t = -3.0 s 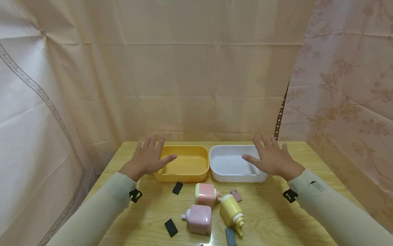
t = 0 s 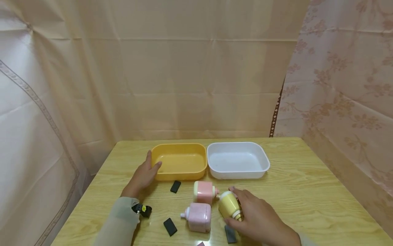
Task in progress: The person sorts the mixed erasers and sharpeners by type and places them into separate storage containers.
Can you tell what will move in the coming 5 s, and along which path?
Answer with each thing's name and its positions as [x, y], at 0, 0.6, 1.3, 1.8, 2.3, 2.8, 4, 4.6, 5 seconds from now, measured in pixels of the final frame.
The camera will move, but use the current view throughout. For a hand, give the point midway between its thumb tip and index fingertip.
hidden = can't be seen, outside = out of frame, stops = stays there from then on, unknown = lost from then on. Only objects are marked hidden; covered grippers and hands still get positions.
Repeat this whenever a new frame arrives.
yellow pencil sharpener: [229, 207] [230, 207] [231, 204] [234, 195] [235, 186] [230, 178] [221, 166] [214, 161] [210, 159]
right hand: [227, 203] [229, 202] [231, 200] [237, 195] [237, 185] [232, 176] [223, 165] [216, 160] [213, 158]

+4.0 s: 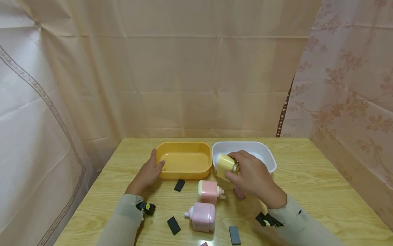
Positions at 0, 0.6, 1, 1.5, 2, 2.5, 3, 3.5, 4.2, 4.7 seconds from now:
yellow pencil sharpener: [226, 166] [218, 161] [215, 159] [211, 157] [205, 155] [199, 156] [194, 157] [190, 157] [184, 157] [179, 158]
right hand: [228, 165] [221, 160] [218, 157] [215, 155] [209, 153] [203, 154] [198, 155] [193, 155] [188, 155] [184, 156]

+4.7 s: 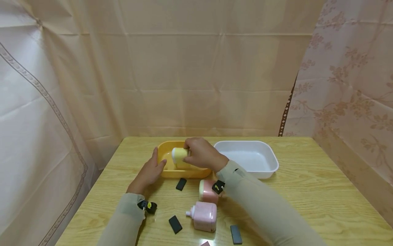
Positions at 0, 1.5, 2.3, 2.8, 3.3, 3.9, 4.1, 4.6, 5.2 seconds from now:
right hand: [185, 155] [181, 164] [184, 164] [185, 162] [192, 159] [196, 165] [197, 167] [200, 172] [205, 180]

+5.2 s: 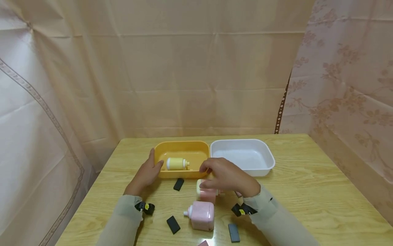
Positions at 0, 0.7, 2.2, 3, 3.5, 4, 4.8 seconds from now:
coral pink and cream pencil sharpener: [207, 192] [207, 189] [207, 189] [206, 190] [207, 188] [207, 185] [205, 179]
right hand: [201, 179] [204, 187] [208, 191] [208, 192] [210, 190] [208, 185] [209, 178]

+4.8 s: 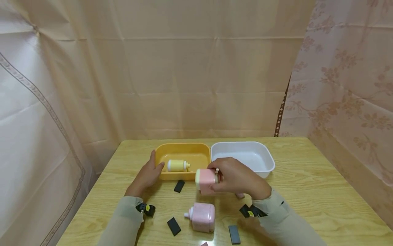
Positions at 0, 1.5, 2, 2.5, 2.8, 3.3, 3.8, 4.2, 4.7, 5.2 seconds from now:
coral pink and cream pencil sharpener: [206, 181] [202, 164] [200, 159] [197, 156] [197, 155] [197, 153] [197, 152] [195, 152] [192, 152] [188, 152]
right hand: [210, 179] [205, 162] [204, 158] [201, 155] [201, 153] [200, 152] [200, 152] [197, 151] [195, 150] [191, 151]

